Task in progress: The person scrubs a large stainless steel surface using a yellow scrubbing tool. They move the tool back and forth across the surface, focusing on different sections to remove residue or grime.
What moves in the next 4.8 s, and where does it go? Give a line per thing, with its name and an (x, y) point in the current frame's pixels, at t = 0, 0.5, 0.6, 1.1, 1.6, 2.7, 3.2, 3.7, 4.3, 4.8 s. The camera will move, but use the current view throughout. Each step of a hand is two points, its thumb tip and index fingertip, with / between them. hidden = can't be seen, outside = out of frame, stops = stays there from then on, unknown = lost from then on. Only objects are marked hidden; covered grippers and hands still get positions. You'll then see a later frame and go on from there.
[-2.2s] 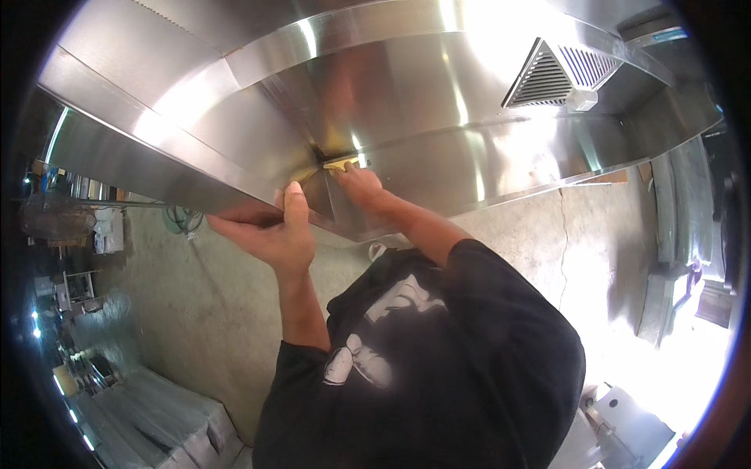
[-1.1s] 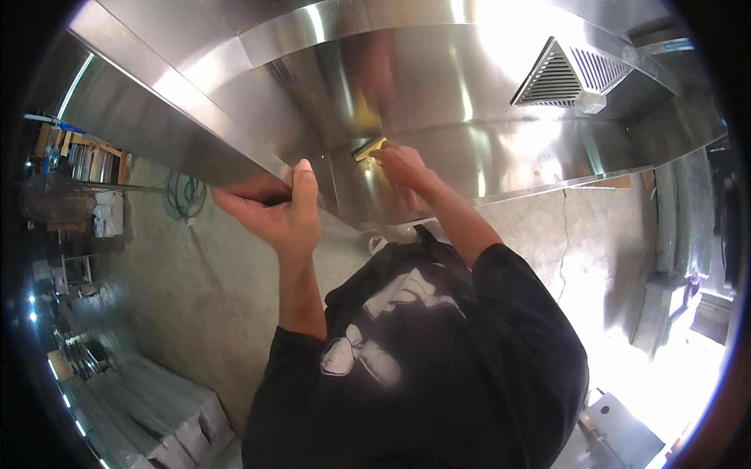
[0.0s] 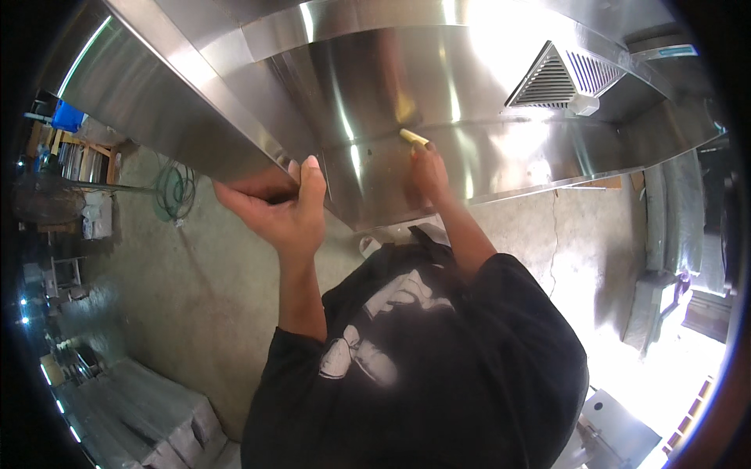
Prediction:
yellow brush with black bristles: (414, 140) (403, 144) (382, 151) (359, 175) (397, 153) (380, 145) (370, 141) (344, 152) (362, 159) (360, 185)
left hand: (309, 161)/(226, 146) (311, 157)/(227, 145) (310, 157)/(228, 146) (304, 159)/(223, 153) (302, 154)/(221, 148) (305, 152)/(227, 142) (303, 147)/(221, 138) (305, 150)/(223, 139) (298, 146)/(218, 141) (316, 132)/(236, 141)
right hand: (412, 154)/(415, 148) (402, 157)/(402, 149) (391, 159)/(388, 150) (363, 156)/(375, 165) (395, 135)/(406, 139) (386, 132)/(394, 138) (379, 145)/(382, 144) (353, 158)/(345, 152) (365, 162)/(356, 156) (356, 166)/(371, 171)

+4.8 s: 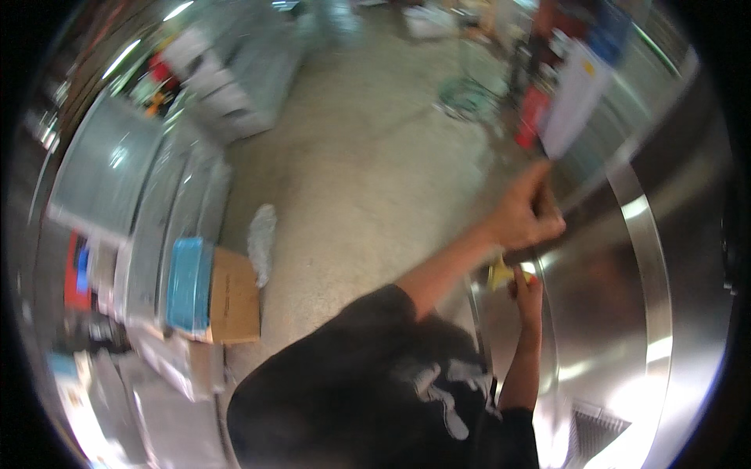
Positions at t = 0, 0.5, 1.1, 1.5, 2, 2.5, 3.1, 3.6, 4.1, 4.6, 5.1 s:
yellow brush with black bristles: (501, 274) (483, 275) (487, 279) (501, 282) (515, 284) (517, 283) (518, 274) (521, 295) (526, 295) (524, 306) (534, 326)
left hand: (561, 227)/(548, 165) (545, 226)/(537, 160) (545, 224)/(531, 175) (533, 207)/(528, 172) (537, 210)/(533, 163) (539, 211)/(534, 168) (539, 216)/(537, 171) (545, 221)/(542, 164) (544, 221)/(540, 167) (545, 226)/(545, 166) (547, 228)/(548, 171)
right hand: (518, 269)/(513, 283) (501, 264)/(498, 278) (501, 274)/(504, 270) (515, 272)/(512, 290) (529, 280)/(526, 290) (532, 280)/(527, 290) (535, 278)/(527, 289) (539, 298)/(530, 306) (541, 299)/(533, 310) (538, 319)/(531, 322) (542, 344)/(539, 342)

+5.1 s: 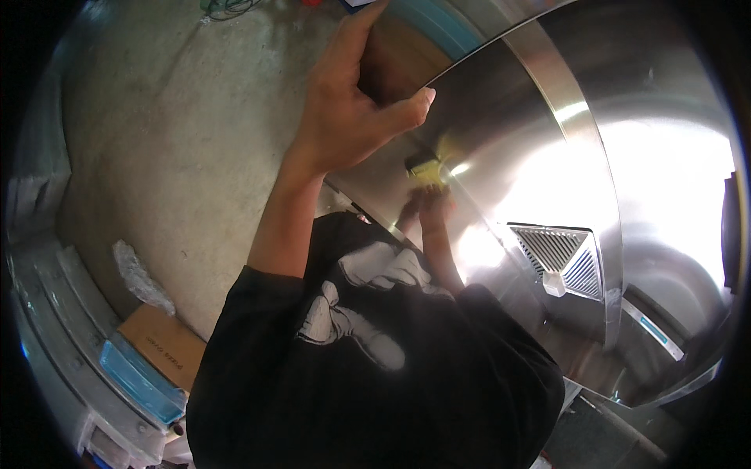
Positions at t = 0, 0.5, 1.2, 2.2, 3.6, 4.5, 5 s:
yellow brush with black bristles: (427, 171) (386, 133) (403, 141) (393, 134) (406, 159) (417, 165) (404, 163)
left hand: (416, 97)/(387, 18) (420, 92)/(390, 25) (417, 103)/(387, 31) (414, 101)/(382, 27) (415, 104)/(378, 41) (416, 104)/(381, 38) (415, 109)/(382, 30)
right hand: (447, 185)/(441, 183) (407, 141)/(401, 143) (416, 155)/(412, 154) (405, 149)/(400, 146) (422, 171)/(417, 170) (438, 170)/(430, 172) (426, 172)/(419, 174)

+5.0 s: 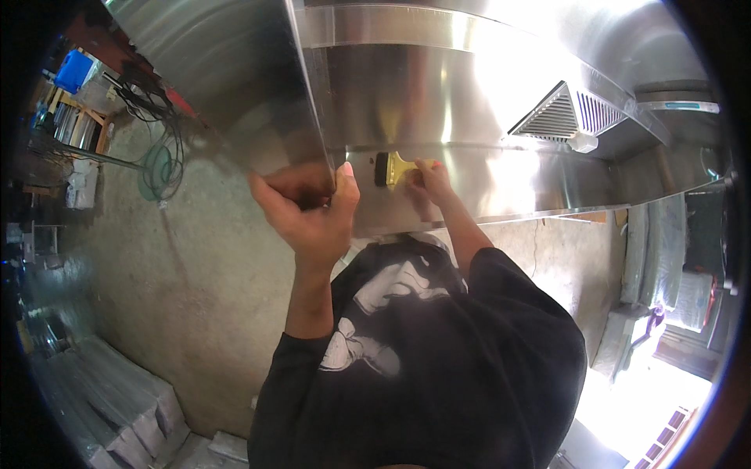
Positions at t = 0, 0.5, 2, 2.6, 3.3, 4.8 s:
yellow brush with black bristles: (395, 169) (390, 168) (343, 167) (347, 166) (346, 169) (380, 169)
left hand: (349, 169)/(273, 149) (344, 168)/(272, 150) (316, 163)/(248, 147) (316, 163)/(243, 144) (323, 167)/(267, 160) (336, 164)/(259, 141)
right hand: (416, 160)/(413, 166) (412, 158)/(409, 164) (358, 153)/(357, 162) (363, 153)/(361, 162) (364, 157)/(362, 164) (399, 157)/(397, 165)

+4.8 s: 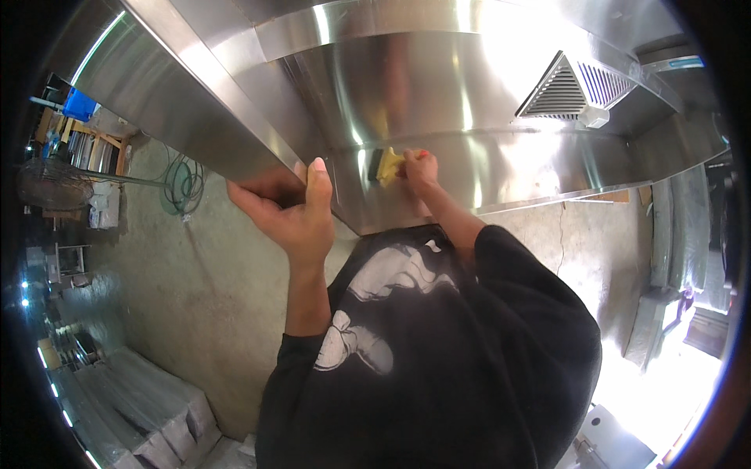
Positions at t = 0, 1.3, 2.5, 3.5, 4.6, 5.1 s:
yellow brush with black bristles: (388, 164) (411, 158) (396, 164) (492, 150) (426, 149) (410, 154)
left hand: (317, 162)/(242, 148) (328, 157)/(247, 138) (327, 161)/(265, 153) (311, 161)/(247, 154) (313, 161)/(248, 155) (320, 161)/(256, 154)
right hand: (406, 151)/(406, 159) (433, 153)/(429, 160) (414, 151)/(415, 157) (513, 147)/(509, 154) (451, 144)/(449, 151) (434, 145)/(430, 151)

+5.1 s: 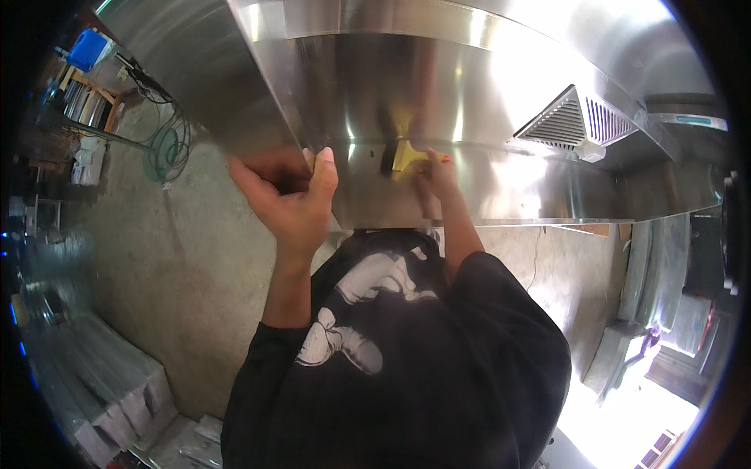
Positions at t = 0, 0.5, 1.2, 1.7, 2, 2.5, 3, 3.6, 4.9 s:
yellow brush with black bristles: (404, 156) (413, 158) (397, 153) (397, 155) (414, 165) (385, 153) (399, 161) (390, 159) (444, 180)
left hand: (325, 152)/(260, 133) (329, 154)/(263, 141) (331, 158)/(263, 140) (334, 157)/(269, 139) (334, 157)/(274, 142) (328, 154)/(265, 138) (331, 158)/(271, 149) (330, 158)/(259, 140) (270, 147)/(228, 151)
right hand: (429, 152)/(423, 156) (436, 152)/(433, 158) (422, 154)/(418, 157) (419, 153)/(417, 157) (436, 161)/(431, 166) (409, 147)/(407, 153) (421, 155)/(416, 162) (410, 152)/(406, 159) (461, 172)/(458, 183)

